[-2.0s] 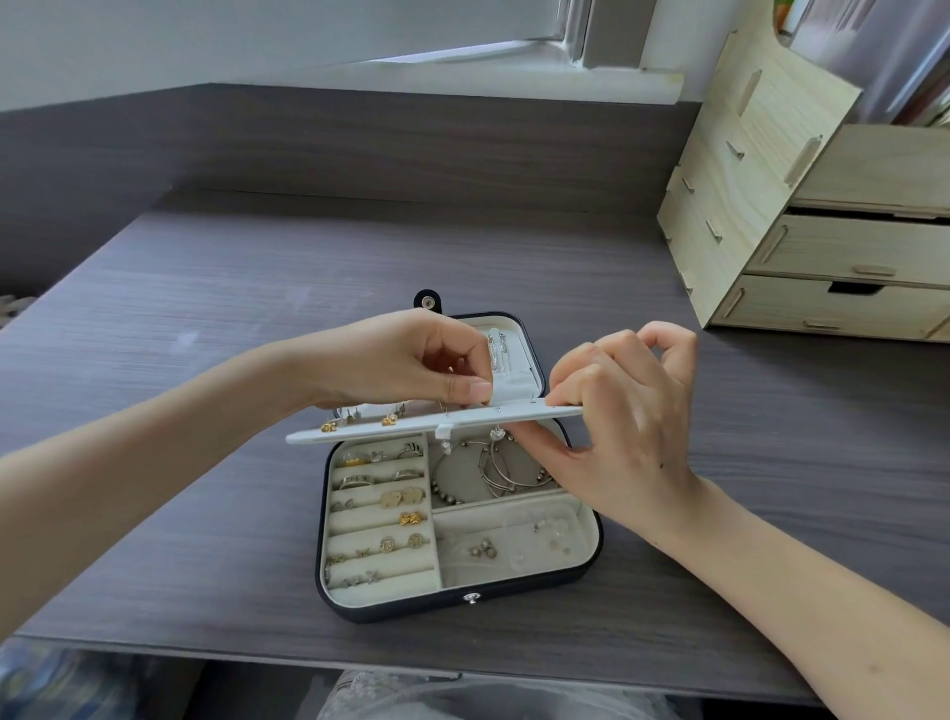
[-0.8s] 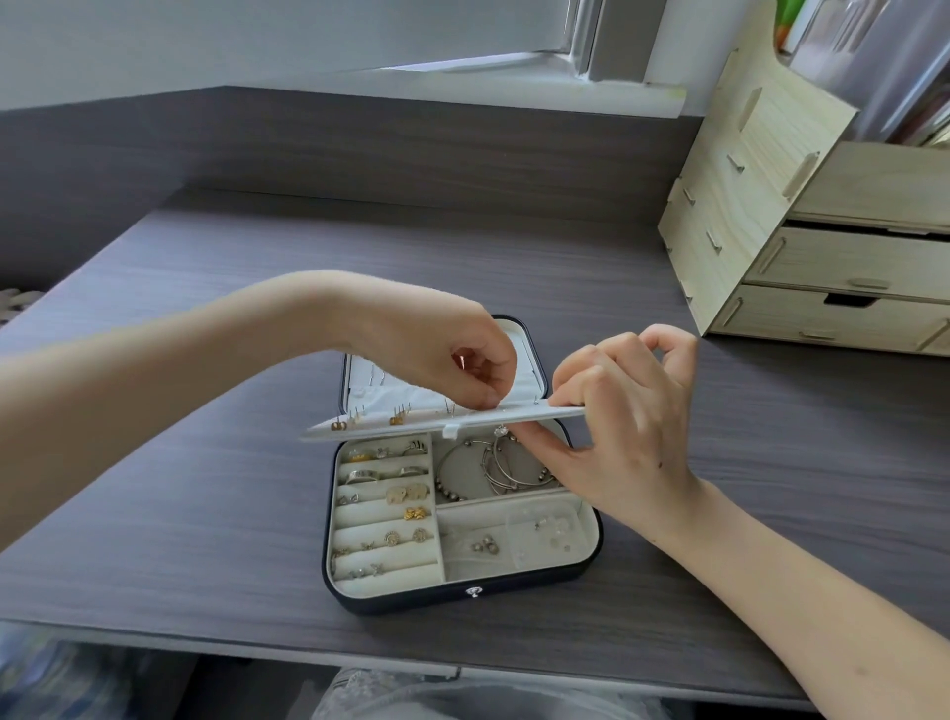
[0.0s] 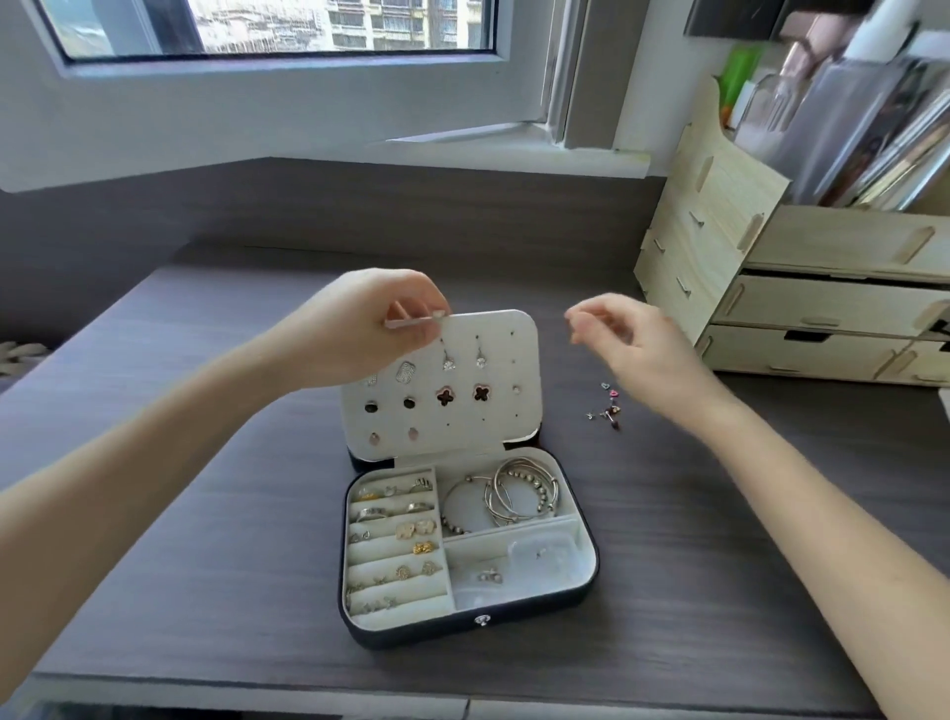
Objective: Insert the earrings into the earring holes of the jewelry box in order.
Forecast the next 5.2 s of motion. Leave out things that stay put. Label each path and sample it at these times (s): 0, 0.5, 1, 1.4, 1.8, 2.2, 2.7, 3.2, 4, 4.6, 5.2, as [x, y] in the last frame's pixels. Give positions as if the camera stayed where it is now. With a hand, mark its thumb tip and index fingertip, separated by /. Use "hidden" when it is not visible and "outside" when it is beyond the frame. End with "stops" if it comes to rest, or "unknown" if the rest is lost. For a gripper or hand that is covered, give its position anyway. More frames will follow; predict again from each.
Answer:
pink flower earring: [613, 395] [613, 395] [613, 395] [613, 395] [613, 395] [613, 395] [612, 386] [610, 377] [419, 428] [369, 432] [363, 557]
left hand: [440, 325]/[451, 325] [434, 324]/[449, 309] [423, 347]/[440, 345] [355, 420]/[376, 420] [324, 464]/[350, 459] [321, 474]/[348, 467] [385, 428]/[405, 428] [438, 409]/[456, 411] [428, 443]/[420, 438] [380, 432]/[370, 437] [380, 550]/[372, 564]
right hand: [566, 317]/[559, 320] [591, 393]/[588, 391] [534, 404]/[544, 411] [401, 511]/[382, 527] [410, 528]/[340, 512] [389, 556]/[310, 488] [601, 379]/[586, 373] [612, 367]/[615, 377] [416, 434]/[411, 439] [380, 459]/[378, 459] [410, 600]/[414, 591]

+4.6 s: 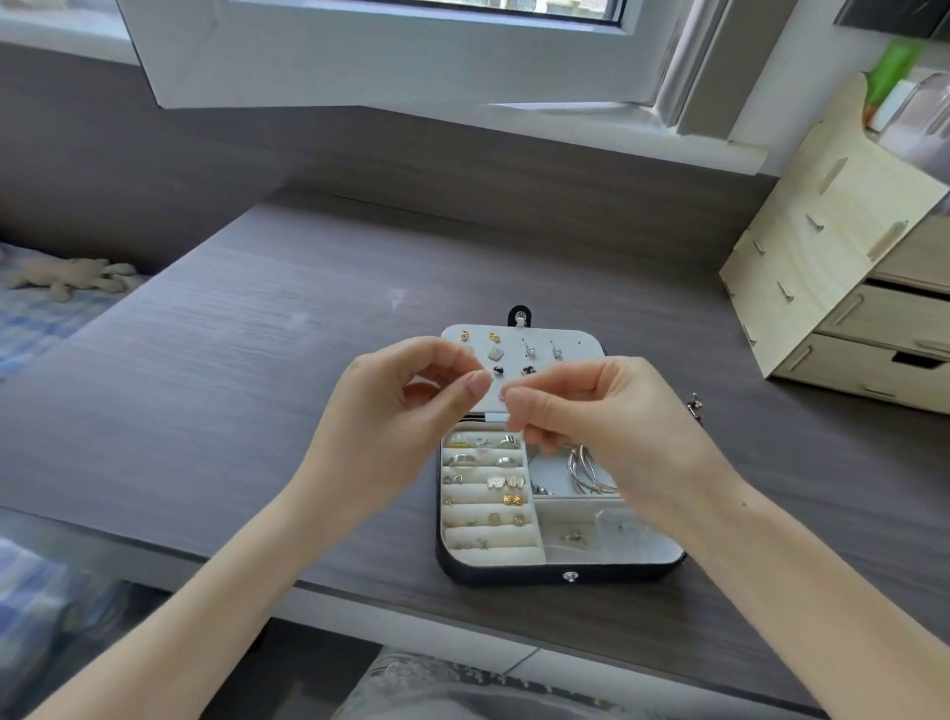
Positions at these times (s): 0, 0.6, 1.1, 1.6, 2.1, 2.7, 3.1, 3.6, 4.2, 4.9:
pink flower earring: [491, 377] [472, 494] [500, 529] [526, 542] stops
yellow earring: hidden hidden hidden hidden [699, 400] [695, 400] [550, 487] [527, 514] [501, 544] [501, 544]
left hand: [502, 378]/[491, 382] [489, 490]/[481, 501] [517, 521]/[512, 528] [538, 532]/[506, 538] [548, 494]/[527, 492] [577, 408]/[566, 410] [499, 412]/[490, 425] [459, 430]/[451, 450] [482, 412]/[475, 427] [588, 375]/[581, 387]
right hand: [500, 404]/[495, 405] [506, 543]/[509, 537] [514, 550]/[556, 512] [605, 490]/[613, 477] [722, 372]/[715, 387] [706, 391]/[703, 398] [549, 487]/[559, 493] [550, 523]/[481, 476] [599, 434]/[580, 398] [702, 408]/[701, 416]

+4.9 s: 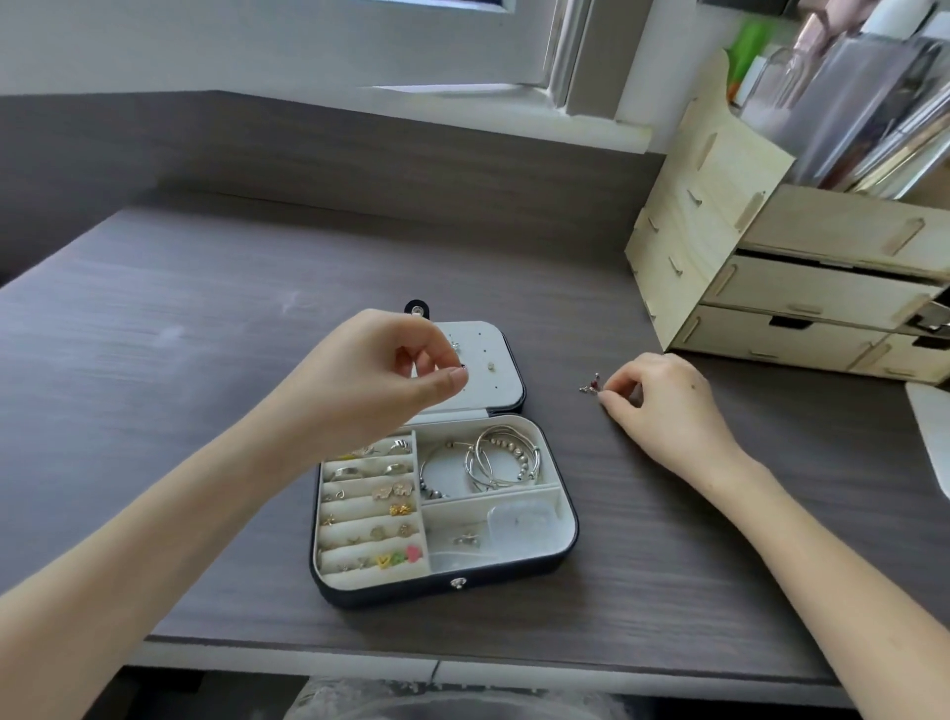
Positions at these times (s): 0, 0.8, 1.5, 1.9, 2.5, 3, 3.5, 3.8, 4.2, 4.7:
red stud earring: [597, 390] [491, 358] [491, 322] [499, 320] [495, 310] [494, 309] [485, 305] [504, 308] [507, 319] [517, 326]
left hand: [470, 370]/[463, 383] [487, 351]/[481, 363] [490, 310]/[479, 349] [500, 311]/[489, 339] [495, 318]/[473, 331] [493, 313]/[476, 329] [485, 291]/[467, 326] [435, 263]/[420, 305] [417, 281]/[398, 311] [436, 295]/[423, 325]
right hand: [604, 388]/[604, 395] [481, 370]/[493, 393] [488, 326]/[487, 346] [493, 328]/[491, 346] [520, 294]/[512, 311] [492, 288]/[500, 303] [487, 309]/[495, 325] [507, 319]/[515, 324] [509, 331]/[514, 337] [520, 335]/[524, 343]

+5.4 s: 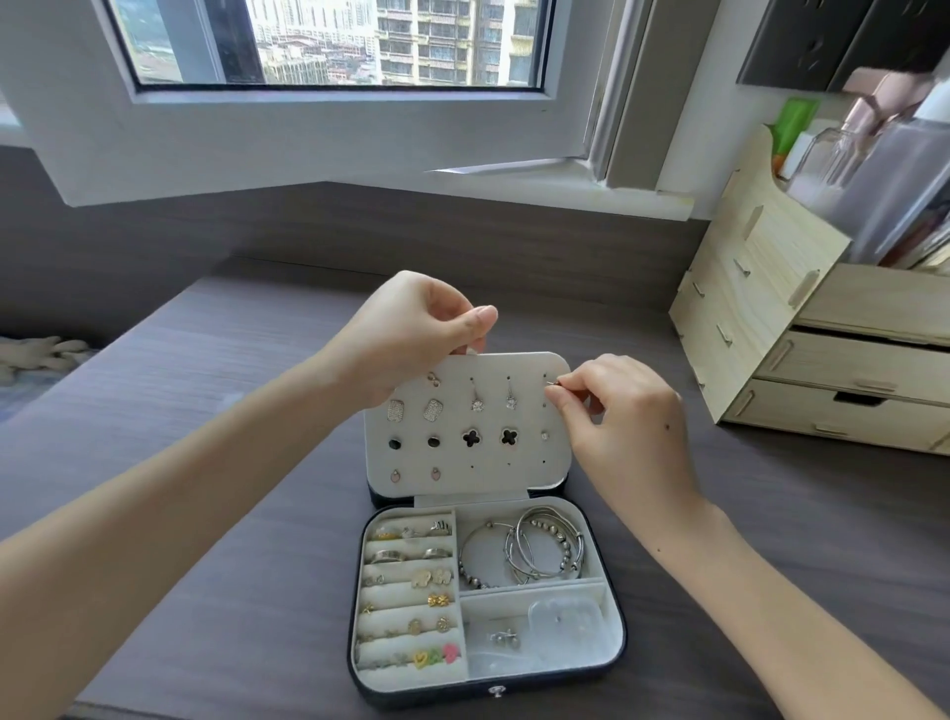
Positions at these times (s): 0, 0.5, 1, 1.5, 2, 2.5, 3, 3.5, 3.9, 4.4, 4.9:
white earring holder panel: [469, 425] [467, 432] [489, 467] [509, 468] [506, 469] [504, 468] [499, 470] [499, 476] stops
red stud earring: [551, 383] [553, 387] [599, 463] [624, 463] [620, 464] [616, 465] [613, 469] [612, 480] [615, 487] stops
left hand: [499, 304]/[477, 353] [503, 304]/[482, 358] [572, 405]/[536, 435] [596, 422]/[573, 462] [608, 431]/[573, 457] [614, 439]/[566, 450] [580, 449]/[594, 446] [585, 453]/[584, 463] [593, 407]/[620, 410] [552, 456]/[566, 441] [593, 451]/[579, 468]
right hand: [558, 386]/[569, 403] [543, 392]/[578, 379] [564, 488]/[611, 458] [569, 482]/[613, 466] [570, 481]/[607, 461] [571, 480]/[607, 464] [566, 482]/[600, 468] [565, 483]/[603, 467] [569, 485]/[612, 474] [562, 488]/[596, 473] [563, 487]/[601, 471]

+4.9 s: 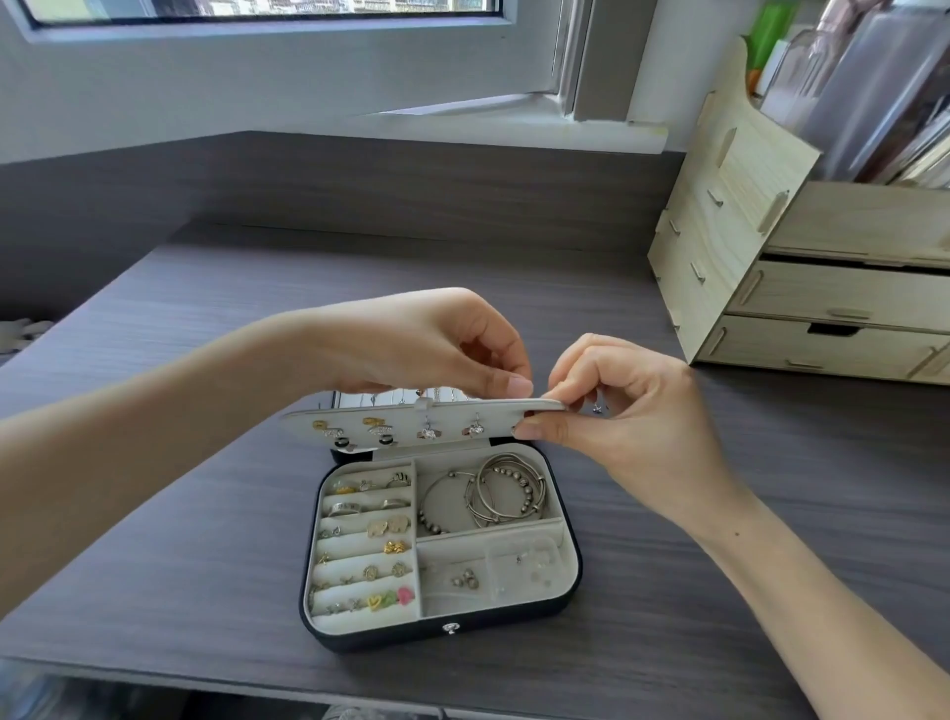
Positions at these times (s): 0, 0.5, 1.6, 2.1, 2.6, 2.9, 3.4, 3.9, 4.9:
white earring holder panel: [426, 420] [425, 378] [411, 383] [411, 383] [411, 383] [411, 383] [411, 383] [411, 383] [415, 375]
red stud earring: [528, 414] hidden [509, 324] stops
red stud earring: hidden hidden [536, 286] [513, 278] [507, 268] [505, 262] [502, 262] [513, 285] [511, 369]
left hand: [540, 391]/[529, 409] [541, 311]/[509, 336] [513, 300]/[521, 286] [512, 279]/[517, 303] [506, 240]/[510, 285] [497, 271]/[499, 296] [502, 238]/[501, 291] [491, 251]/[481, 278] [491, 344]/[494, 303]
right hand: [508, 429]/[547, 410] [496, 343]/[526, 336] [553, 281]/[535, 281] [522, 278]/[499, 277] [518, 267]/[501, 259] [513, 266]/[497, 258] [508, 263]/[490, 255] [521, 282]/[506, 281] [515, 368]/[522, 358]

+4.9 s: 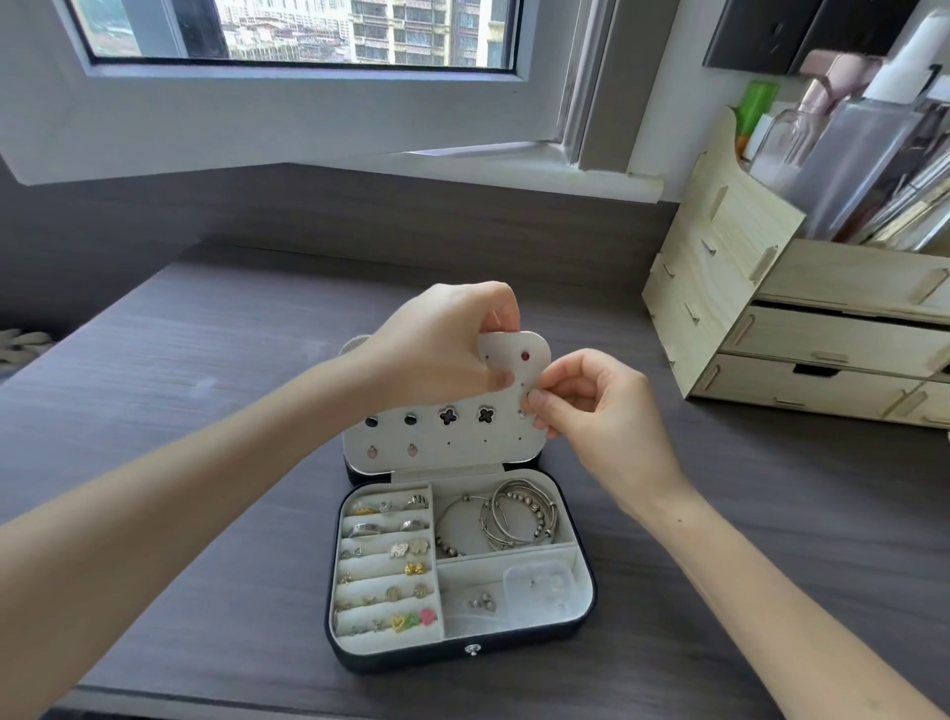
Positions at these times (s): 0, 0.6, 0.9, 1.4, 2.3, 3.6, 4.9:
silver bangles with beads: [520, 515] [520, 515] [520, 515] [518, 515] [510, 514] [469, 517] [469, 517]
left hand: [509, 374]/[512, 336] [548, 392]/[512, 331] [532, 385]/[508, 330] [529, 381]/[504, 325] stops
right hand: [530, 397]/[538, 388] [524, 383]/[568, 394] [538, 398]/[546, 414] [510, 509]/[490, 491] [503, 466]/[493, 464] [563, 502]/[553, 511] [505, 472]/[514, 488]

